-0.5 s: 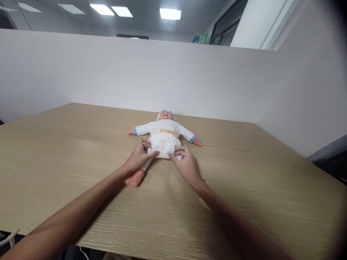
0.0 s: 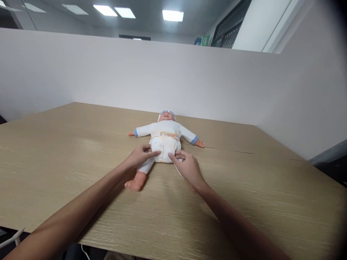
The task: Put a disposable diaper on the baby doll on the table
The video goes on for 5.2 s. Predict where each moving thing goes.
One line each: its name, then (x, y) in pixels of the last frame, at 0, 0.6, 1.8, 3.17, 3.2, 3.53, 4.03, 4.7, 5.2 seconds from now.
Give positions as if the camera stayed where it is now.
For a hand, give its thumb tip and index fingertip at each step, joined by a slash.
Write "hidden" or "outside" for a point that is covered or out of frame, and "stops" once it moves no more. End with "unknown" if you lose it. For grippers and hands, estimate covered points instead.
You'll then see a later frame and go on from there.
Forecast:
baby doll in white outfit: (165, 141) (165, 141) (165, 141) (165, 141) (165, 141) (165, 141) (165, 141) (196, 210) outside
white disposable diaper: (165, 147) (165, 148) (164, 149) (165, 149) (165, 149) (165, 149) (165, 150) (210, 232) outside
left hand: (162, 152)/(158, 151) (162, 149)/(161, 151) (160, 147)/(162, 148) (163, 133)/(158, 133) (163, 133)/(158, 133) (160, 128)/(156, 131) (152, 129)/(145, 133) (135, 192)/(138, 175) outside
right hand: (169, 153)/(172, 156) (168, 155)/(170, 161) (170, 153)/(169, 153) (174, 133)/(173, 131) (173, 133)/(173, 131) (175, 130)/(175, 129) (186, 135)/(187, 139) (212, 153)/(197, 150) outside

